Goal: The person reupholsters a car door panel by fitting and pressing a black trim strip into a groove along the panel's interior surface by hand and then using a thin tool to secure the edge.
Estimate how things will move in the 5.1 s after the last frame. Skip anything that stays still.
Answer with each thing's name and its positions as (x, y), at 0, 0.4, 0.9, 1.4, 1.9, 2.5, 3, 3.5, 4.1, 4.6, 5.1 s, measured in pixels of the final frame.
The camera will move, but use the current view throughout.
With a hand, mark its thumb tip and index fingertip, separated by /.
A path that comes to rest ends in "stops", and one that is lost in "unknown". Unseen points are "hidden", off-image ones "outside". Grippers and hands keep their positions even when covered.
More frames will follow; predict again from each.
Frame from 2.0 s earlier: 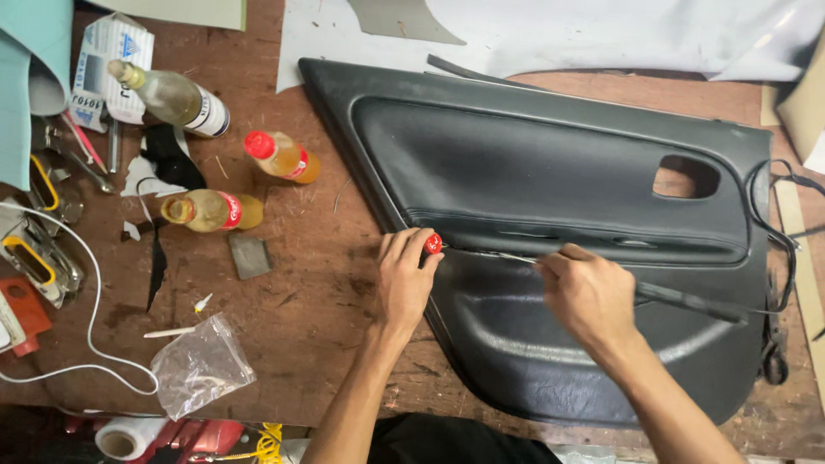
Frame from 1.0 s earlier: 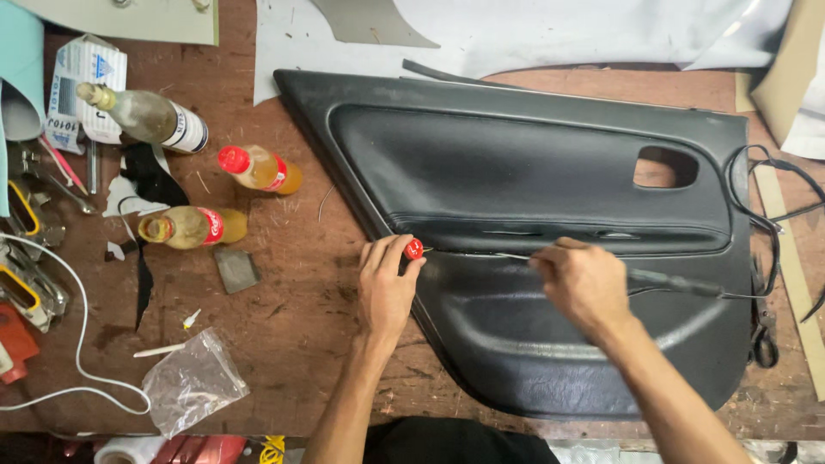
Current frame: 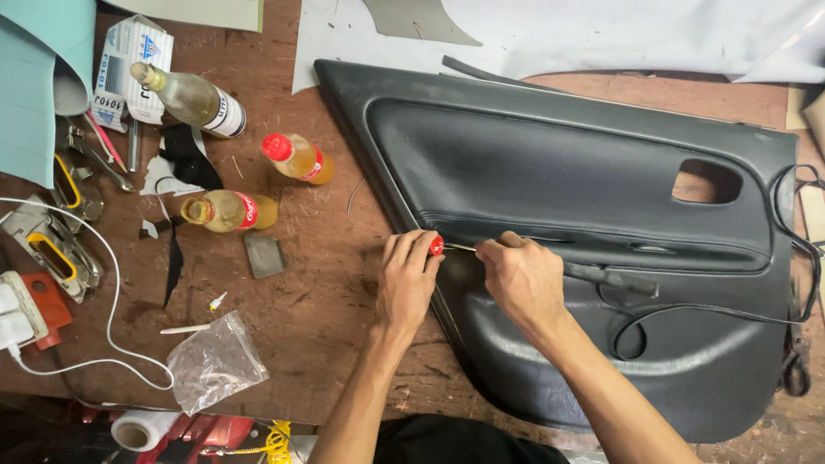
small red bottle cap: (436, 245) (433, 244) (425, 243) (421, 242) (423, 244) (419, 241) (417, 241) (416, 240) (421, 243) (429, 246) (432, 248)
long-handled tool with thin metal tip: (559, 268) (553, 268) (547, 268) (548, 277) (547, 277) (547, 283) (554, 283) (553, 281) (598, 289) (665, 304) (671, 286)
left hand: (441, 257)/(433, 232) (439, 255)/(431, 230) (434, 255)/(422, 230) (433, 254)/(419, 229) (434, 254)/(420, 229) (428, 252)/(415, 230) (427, 251)/(413, 228) (428, 251)/(412, 227) (432, 254)/(416, 231) (441, 257)/(426, 234) (441, 259)/(428, 236)
right hand: (487, 255)/(480, 249) (477, 255)/(474, 249) (478, 254)/(473, 248) (490, 266)/(480, 254) (482, 265)/(473, 256) (477, 256)/(471, 251) (494, 265)/(486, 259) (488, 260)/(483, 258) (523, 267)/(521, 265) (580, 275)/(574, 270) (593, 276)/(585, 268)

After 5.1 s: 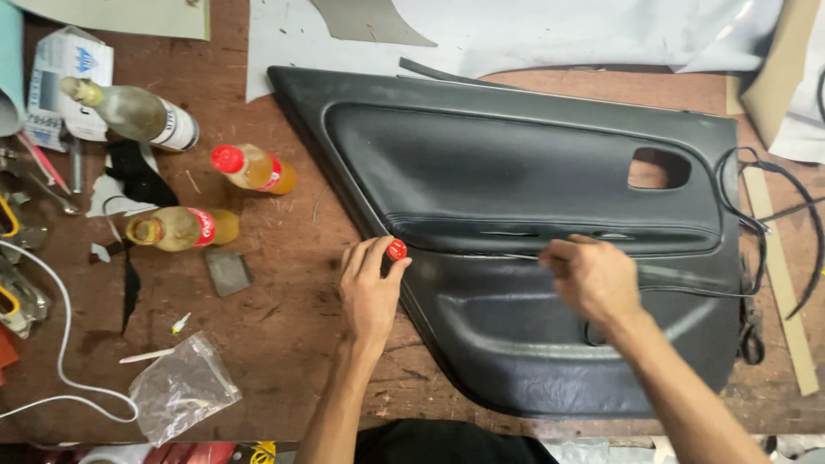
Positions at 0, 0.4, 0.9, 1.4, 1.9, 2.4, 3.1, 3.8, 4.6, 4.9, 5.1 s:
small red bottle cap: (396, 250) (449, 252) (473, 267) (446, 267) (432, 272) (395, 259) (348, 207) (351, 194) stops
long-handled tool with thin metal tip: (625, 268) (652, 276) (682, 279) (600, 289) (564, 274) (507, 274) (434, 261) (433, 263) (426, 278) (424, 279) (435, 292)
left hand: (406, 260)/(390, 238) (458, 265)/(446, 240) (480, 280)/(471, 253) (453, 279)/(444, 252) (436, 282)/(435, 257) (406, 270)/(387, 242) (361, 216)/(343, 194) (360, 203)/(346, 180) stops
right hand: (554, 265)/(546, 258) (572, 264)/(567, 261) (605, 270)/(594, 264) (522, 285)/(519, 276) (485, 274)/(477, 265) (442, 267)/(442, 257) (390, 229)/(391, 219) (395, 233)/(386, 217) (403, 253)/(388, 221) (401, 256)/(388, 225) (408, 270)/(397, 238)

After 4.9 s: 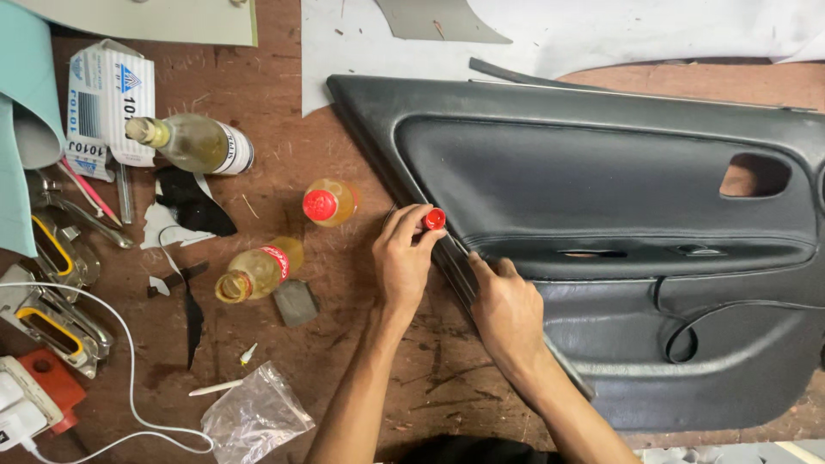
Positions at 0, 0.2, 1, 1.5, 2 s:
small red bottle cap: (434, 219) (434, 219) (432, 221) (431, 220) (447, 233)
long-handled tool with thin metal tip: (520, 314) (533, 329) (545, 334) (543, 328) (540, 304)
left hand: (442, 229)/(428, 206) (442, 229)/(428, 207) (441, 229)/(427, 206) (437, 229)/(427, 206) (445, 241)/(446, 217)
right hand: (490, 288)/(473, 253) (499, 304)/(484, 267) (507, 310)/(491, 270) (503, 292)/(486, 261) (484, 264)/(470, 245)

